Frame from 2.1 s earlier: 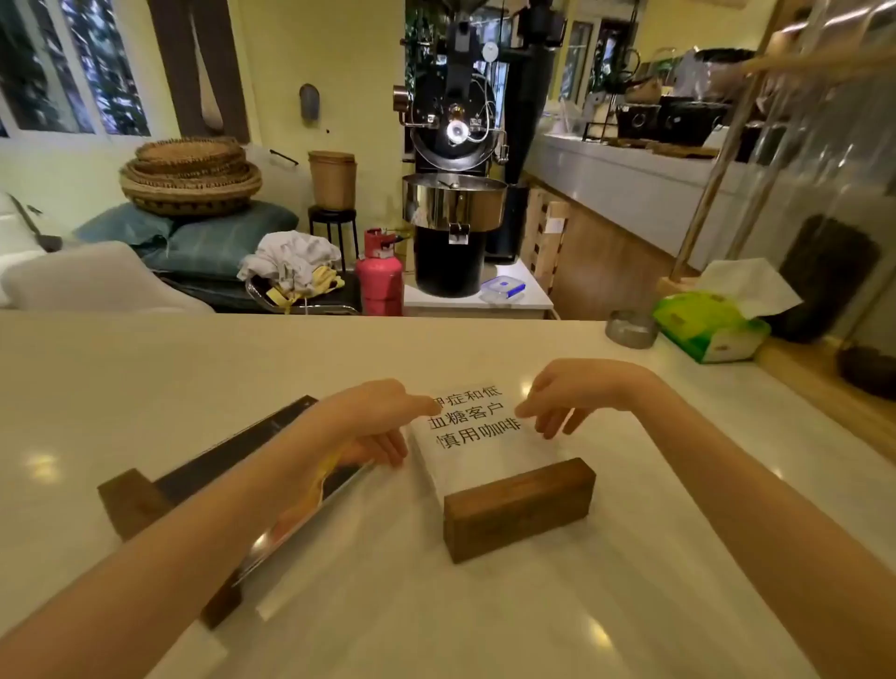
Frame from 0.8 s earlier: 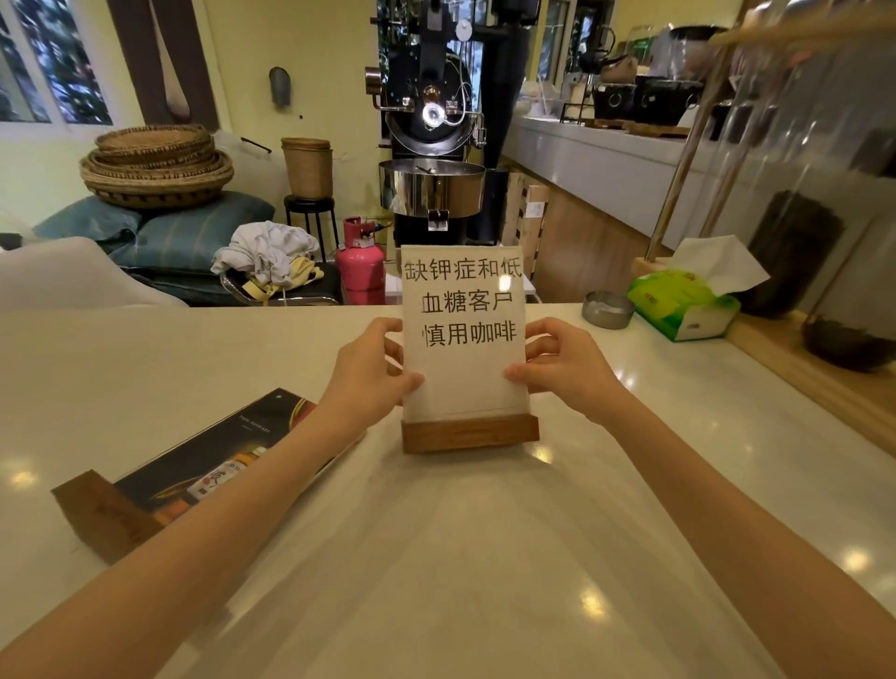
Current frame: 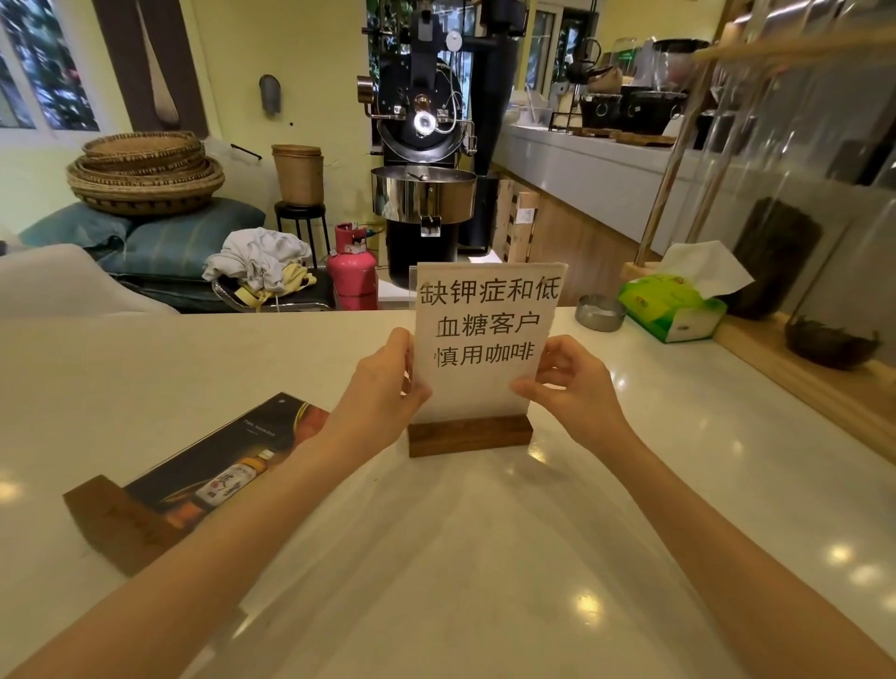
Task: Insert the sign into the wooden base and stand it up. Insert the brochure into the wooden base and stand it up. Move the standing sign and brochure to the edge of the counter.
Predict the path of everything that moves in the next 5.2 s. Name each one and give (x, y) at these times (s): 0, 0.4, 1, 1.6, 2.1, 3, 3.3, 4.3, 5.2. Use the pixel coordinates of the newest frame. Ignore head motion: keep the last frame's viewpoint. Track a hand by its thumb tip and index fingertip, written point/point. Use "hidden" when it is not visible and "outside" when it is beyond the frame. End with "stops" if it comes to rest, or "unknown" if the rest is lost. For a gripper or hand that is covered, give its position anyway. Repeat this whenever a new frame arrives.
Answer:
white text sign with wooden base: (480, 360) (475, 358) (475, 358) (475, 358) (475, 358) (475, 358) (475, 358) (513, 361) (762, 375)
black and orange brochure with wooden base: (217, 480) (217, 480) (217, 480) (215, 488) (270, 389) (316, 374) (320, 375) (353, 363) (629, 327)
left hand: (431, 382)/(425, 358) (396, 393)/(384, 367) (180, 443)/(192, 434) (193, 462)/(207, 448) (239, 396)/(241, 373) (298, 379)/(276, 351) (335, 402)/(276, 327) (341, 378)/(309, 328) (610, 334)/(585, 292)
right hand: (510, 378)/(530, 352) (536, 350)/(551, 339) (290, 501)/(299, 515) (255, 514)/(270, 506) (316, 422)/(330, 408) (358, 426)/(373, 379) (436, 426)/(442, 409) (543, 401)/(539, 362) (797, 417)/(789, 378)

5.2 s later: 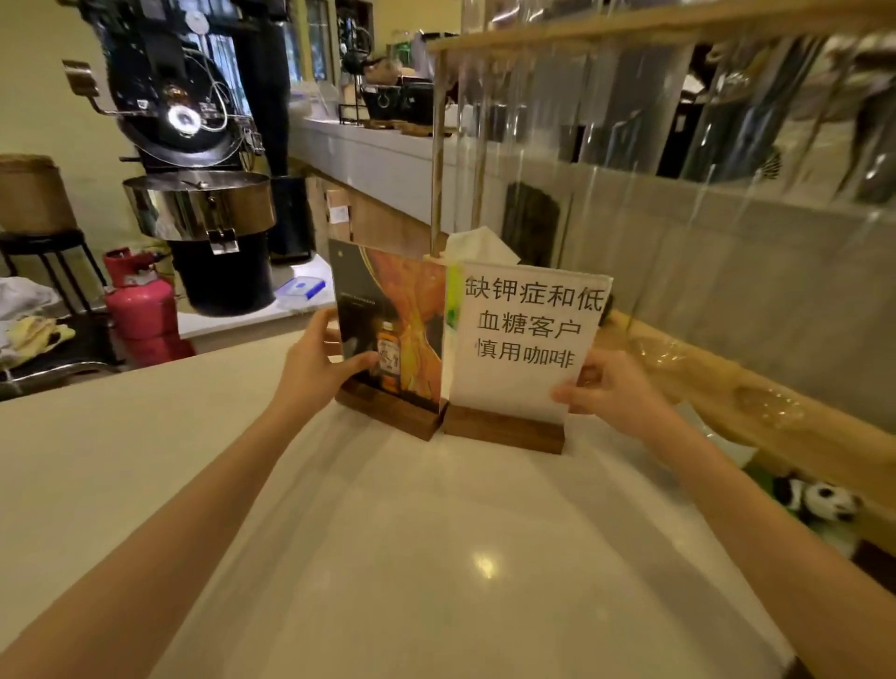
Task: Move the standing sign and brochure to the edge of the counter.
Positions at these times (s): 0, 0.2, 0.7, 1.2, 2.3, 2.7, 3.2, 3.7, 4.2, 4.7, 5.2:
white text sign with wooden base: (522, 358) (555, 350) (610, 339) (621, 339) stops
black and orange brochure with wooden base: (392, 342) (438, 325) (509, 304) (536, 296) (550, 288) (547, 290) (551, 281) stops
left hand: (381, 351)/(349, 308) (426, 332)/(396, 293) (496, 310)/(474, 279) (522, 304)/(510, 275) (561, 354)/(558, 329) (560, 363)/(561, 346) (540, 356)/(543, 356) (537, 355)/(542, 344) (538, 356)/(543, 344) (556, 360)/(562, 351) (553, 365)/(567, 354)
right hand: (551, 394)/(541, 357) (585, 387)/(576, 358) (636, 370)/(638, 348) (644, 368)/(651, 351) (654, 337)/(659, 319) (651, 334)/(659, 309) (565, 225)/(564, 225) (567, 235)/(562, 229) (571, 233)/(564, 225) (594, 254)/(616, 258) (601, 255)/(626, 261)

